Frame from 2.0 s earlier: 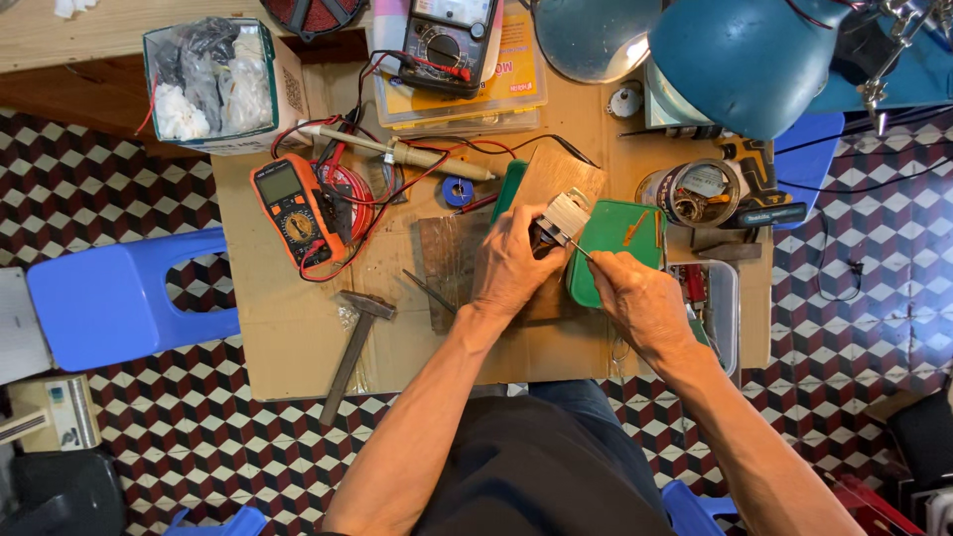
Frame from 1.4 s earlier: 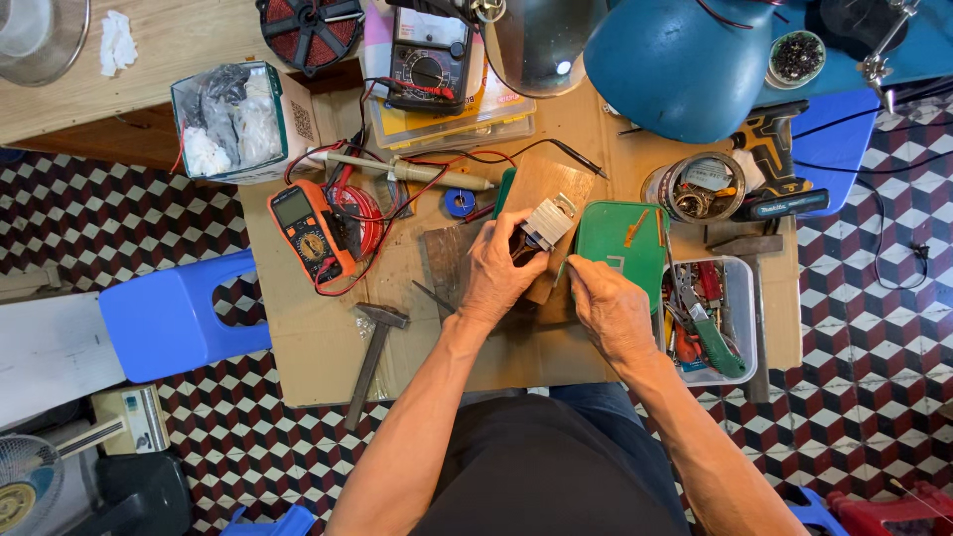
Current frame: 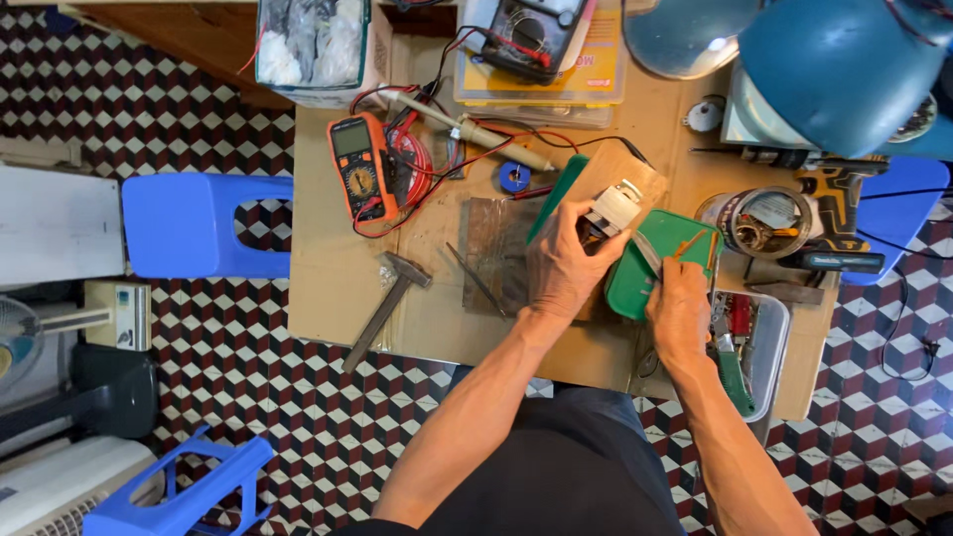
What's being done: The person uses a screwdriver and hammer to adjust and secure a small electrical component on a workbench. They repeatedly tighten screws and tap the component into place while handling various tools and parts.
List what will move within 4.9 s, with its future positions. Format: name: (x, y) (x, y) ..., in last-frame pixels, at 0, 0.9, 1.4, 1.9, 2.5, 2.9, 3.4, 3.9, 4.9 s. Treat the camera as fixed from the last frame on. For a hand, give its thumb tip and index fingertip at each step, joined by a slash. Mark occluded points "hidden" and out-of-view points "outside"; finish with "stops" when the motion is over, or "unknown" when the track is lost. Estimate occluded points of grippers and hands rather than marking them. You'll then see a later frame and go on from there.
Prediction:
hammer with wooden handle: (383, 308) (407, 312) (421, 305) (672, 332) (660, 311) (650, 306) (654, 297) (647, 276) (643, 268)
knife with orange handle: (660, 270) (694, 284) stops
left hand: (626, 235)/(588, 210) (412, 342)/(397, 326) (431, 352)/(421, 338) (585, 220)/(590, 193) (611, 226)/(615, 214) (612, 221)/(613, 213) (609, 220)/(605, 211) (608, 221)/(614, 208) (605, 215)/(604, 210)
right hand: (658, 284)/(662, 260) (540, 375)/(546, 362) (414, 334)/(444, 304) (646, 304)/(660, 291) (649, 288)/(659, 273) (642, 279)/(666, 259) (641, 273)/(671, 251) (634, 272)/(664, 236) (633, 270)/(661, 234)

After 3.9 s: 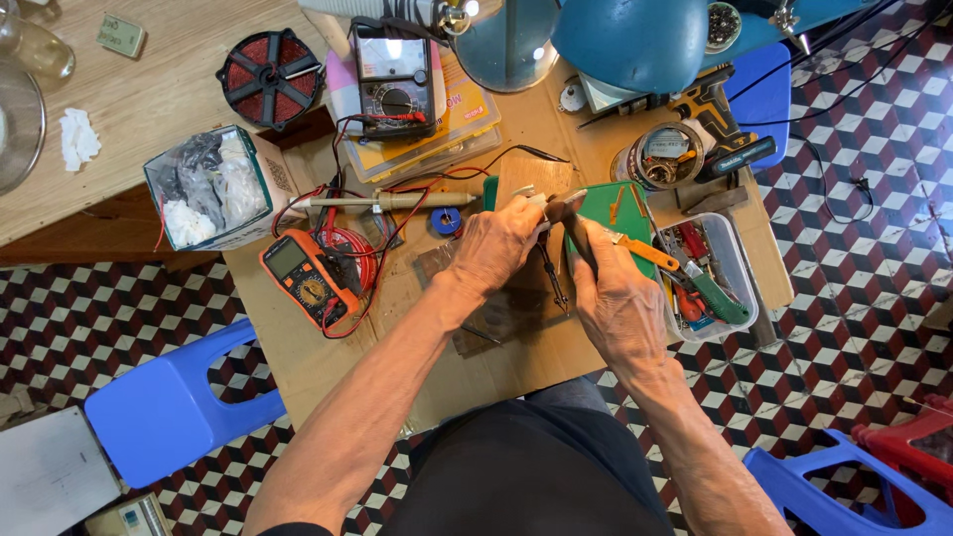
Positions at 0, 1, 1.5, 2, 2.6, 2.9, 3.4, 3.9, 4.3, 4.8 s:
small metal transformer with wires: (533, 210) (532, 213) (536, 217) (532, 218) (529, 220) (547, 226) (550, 217) stops
hammer with wooden handle: (588, 258) (583, 253) (602, 260) (616, 375) (585, 303) (583, 310) stops
left hand: (538, 227)/(536, 214) (533, 224)/(530, 220) (540, 230)/(533, 220) (532, 234)/(536, 223) (552, 235)/(511, 219) (549, 248)/(526, 212) (554, 238)/(519, 217) stops
right hand: (577, 260)/(585, 219) (576, 258)/(582, 219) (589, 259)/(604, 225) (585, 373)/(587, 345) (560, 316)/(560, 299) (584, 252)/(585, 239) (542, 232)/(542, 221) stops

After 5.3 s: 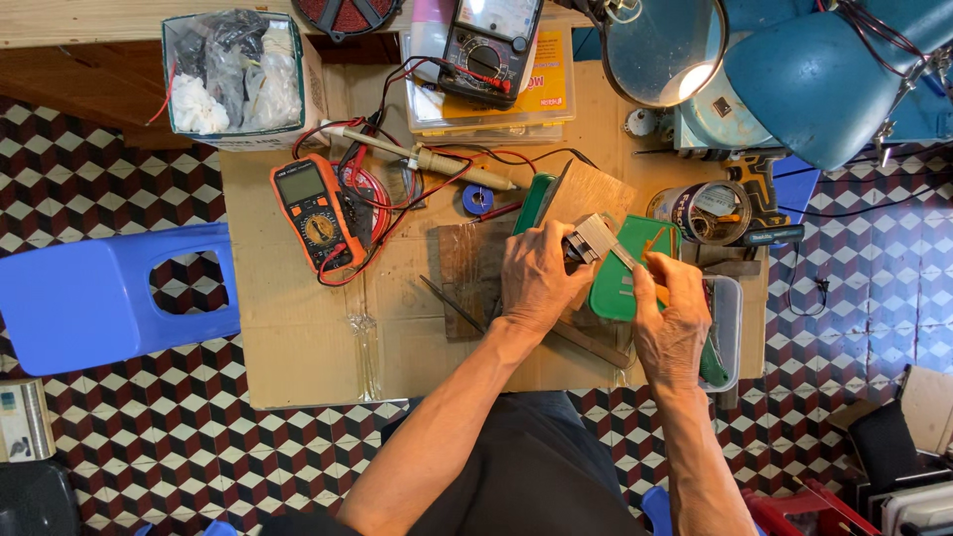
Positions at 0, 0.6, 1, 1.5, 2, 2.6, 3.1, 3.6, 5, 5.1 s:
small metal transformer with wires: (590, 240) (597, 235) (597, 232) (597, 232) (596, 227) (597, 232) (602, 230) (607, 236) (564, 232) (554, 233)
left hand: (596, 265)/(569, 234) (585, 263)/(568, 230) (583, 260)/(567, 230) (578, 256)/(566, 224) (575, 265)/(566, 227) (596, 262)/(569, 229) (586, 255)/(570, 231) (575, 250)/(569, 230) (569, 249)/(600, 211) (572, 261)/(586, 207)
right hand: (640, 268)/(652, 254) (586, 249)/(593, 244) (582, 243)/(591, 244) (585, 245)/(591, 242) (582, 239)/(591, 243) (599, 238)/(602, 235) (584, 243)/(591, 245) (588, 245)/(594, 248) (601, 362)/(601, 350) (606, 361)/(607, 350)

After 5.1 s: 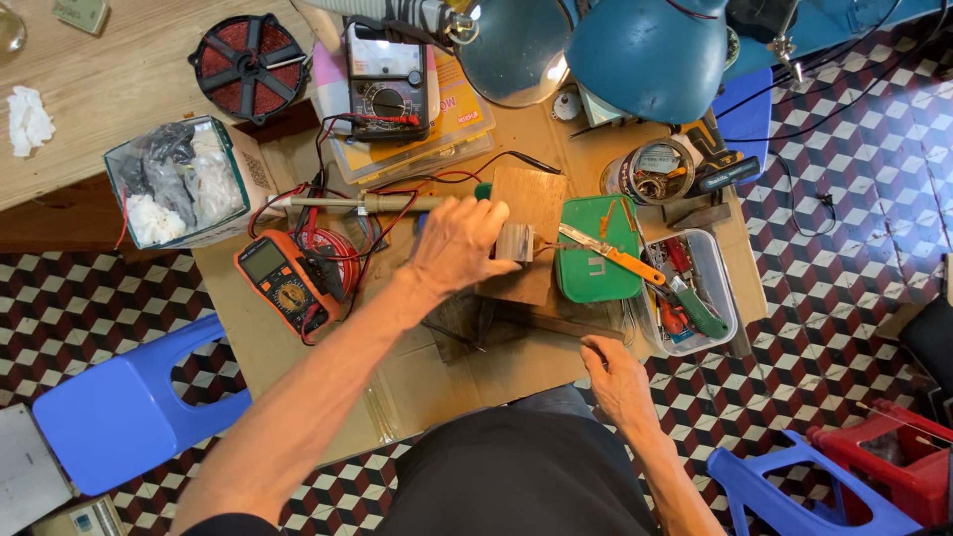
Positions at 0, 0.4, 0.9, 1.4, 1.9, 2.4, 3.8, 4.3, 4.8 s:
small metal transformer with wires: (512, 243) (511, 251) (507, 248) (508, 241) (494, 237) (481, 248) (508, 242) stops
hammer with wooden handle: (548, 323) (548, 323) (548, 323) (548, 323) (548, 323) (556, 326) (609, 448) (593, 434) (575, 387)
thin dark metal file: (445, 332) (445, 332) (445, 332) (445, 332) (445, 332) (445, 332) (408, 320) (459, 340) (504, 285)
left hand: (512, 267)/(502, 216) (523, 268)/(501, 227) (524, 262)/(500, 225) (512, 249)/(519, 239) (487, 238)/(496, 244) (491, 255)/(470, 243) (426, 319)/(419, 327) (453, 357)/(454, 342) (499, 297)/(495, 286)
right hand: (587, 350)/(588, 338) (548, 279)/(552, 265) (529, 250)/(532, 244) (540, 246)/(542, 240) (560, 308)/(561, 295) (529, 326)/(521, 300) (580, 437)/(592, 430) (569, 425)/(574, 417) (554, 378)/(561, 375)

